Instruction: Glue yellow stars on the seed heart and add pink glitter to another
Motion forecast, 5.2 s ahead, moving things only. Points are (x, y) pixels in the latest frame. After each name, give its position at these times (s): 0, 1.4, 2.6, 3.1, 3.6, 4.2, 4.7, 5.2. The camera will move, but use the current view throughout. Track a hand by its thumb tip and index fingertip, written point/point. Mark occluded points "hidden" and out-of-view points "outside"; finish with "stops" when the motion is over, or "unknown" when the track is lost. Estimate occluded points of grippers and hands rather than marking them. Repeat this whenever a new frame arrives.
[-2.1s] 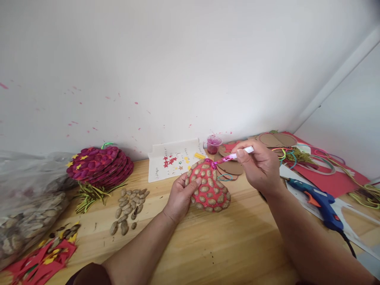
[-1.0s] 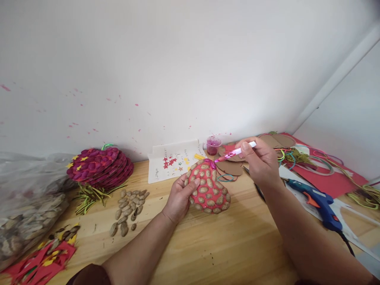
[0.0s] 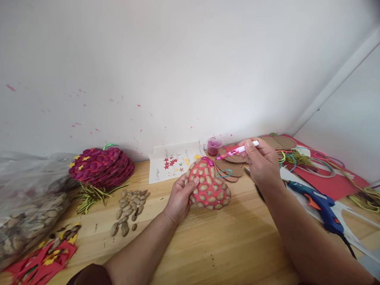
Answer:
red heart covered in tan seeds: (208, 186) (204, 177) (200, 175) (204, 177) (206, 178) (208, 180) (207, 179) (204, 174)
white brush stained pink: (238, 150) (223, 159) (217, 165) (226, 157) (231, 152) (230, 152) (229, 155) (224, 134)
left hand: (202, 179)/(199, 176) (202, 179)/(198, 182) (197, 175)/(192, 180) (201, 178)/(195, 182) (201, 180)/(196, 183) (202, 181)/(196, 186) (202, 179)/(196, 184) (201, 175)/(196, 182)
right hand: (246, 141)/(240, 147) (227, 158)/(223, 159) (220, 165)/(216, 165) (231, 150)/(226, 153) (240, 145)/(233, 150) (239, 144)/(233, 150) (236, 147)/(232, 152) (226, 126)/(227, 131)

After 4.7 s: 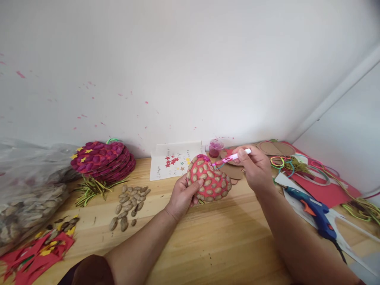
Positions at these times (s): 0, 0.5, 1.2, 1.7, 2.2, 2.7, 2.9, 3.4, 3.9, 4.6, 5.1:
red heart covered in tan seeds: (208, 180) (206, 174) (205, 174) (205, 172) (206, 174) (209, 178) stops
white brush stained pink: (233, 157) (227, 137) (218, 140) (218, 140) (237, 144) (232, 164) (232, 165) (231, 168) (231, 167) (229, 171) (229, 173)
left hand: (205, 179)/(197, 184) (204, 175)/(197, 182) (206, 176)/(198, 182) (206, 176)/(198, 181) (205, 176)/(198, 182) (208, 180)/(201, 184) (209, 182)/(203, 185) stops
right hand: (240, 150)/(235, 154) (230, 129)/(231, 134) (217, 136)/(218, 141) (217, 137)/(218, 140) (248, 135)/(241, 138) (236, 164)/(233, 163) (235, 166)/(233, 164) (232, 168)/(230, 168) (232, 168)/(230, 168) (228, 171)/(226, 172) (227, 173)/(226, 173)

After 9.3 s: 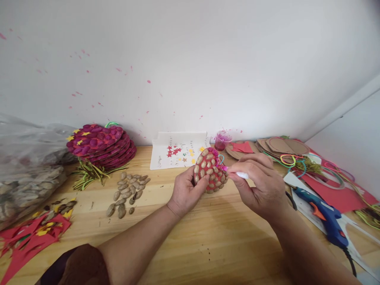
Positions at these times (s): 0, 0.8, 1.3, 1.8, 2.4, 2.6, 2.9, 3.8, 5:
left hand: (209, 175)/(208, 175) (210, 173)/(202, 178) stops
right hand: (232, 172)/(231, 173) (233, 172)/(233, 171) (232, 172)/(231, 172) (233, 171)/(231, 170) (232, 172)/(230, 171) (233, 171)/(231, 170) (235, 170)/(232, 170) (238, 168)/(235, 167) (235, 170)/(233, 170)

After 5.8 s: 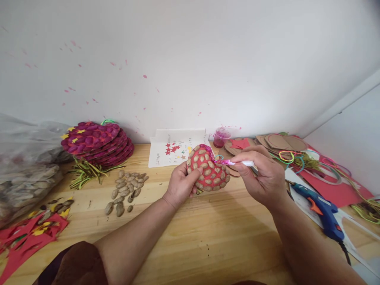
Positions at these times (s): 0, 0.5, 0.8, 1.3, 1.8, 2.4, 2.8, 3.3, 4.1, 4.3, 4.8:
white brush stained pink: (235, 163) (242, 157) (244, 157) (245, 158) (246, 158) (244, 159) (244, 158) (245, 159) (244, 161) stops
left hand: (206, 167)/(196, 172) (207, 169)/(196, 174) (207, 169)/(197, 175) (206, 168)/(197, 174) (205, 167)/(197, 174) (208, 168)/(197, 176) (209, 168)/(198, 175) (210, 169)/(200, 176) (211, 170)/(206, 173) stops
right hand: (236, 163)/(233, 163) (248, 155)/(242, 156) (251, 155)/(245, 157) (250, 155)/(245, 158) (252, 154)/(246, 157) (249, 157)/(244, 159) (249, 157)/(243, 158) (250, 156)/(245, 158) (246, 160)/(242, 162) stops

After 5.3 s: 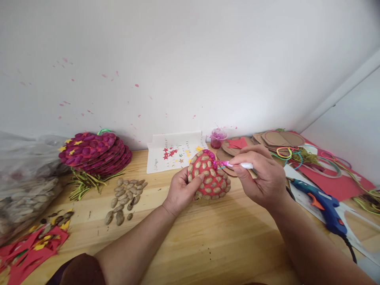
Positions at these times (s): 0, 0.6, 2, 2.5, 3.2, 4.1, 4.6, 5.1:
red heart covered in tan seeds: (208, 177) (209, 176) (208, 174) (209, 174) (211, 177) (213, 179) (214, 180) (214, 182)
white brush stained pink: (235, 165) (240, 160) (231, 171) (248, 156) (248, 154) stops
left hand: (207, 173)/(205, 174) (207, 175)/(205, 174) (208, 180)/(204, 187) (205, 174)/(203, 174) (207, 174)/(198, 180) (205, 175)/(197, 180) (205, 174)/(197, 180) (204, 177)/(200, 180)
right hand: (235, 165)/(231, 165) (243, 158)/(239, 159) (230, 173)/(229, 173) (254, 153)/(249, 153) (255, 149)/(248, 151) (258, 146)/(250, 151) (261, 144)/(252, 149) (261, 143)/(251, 150)

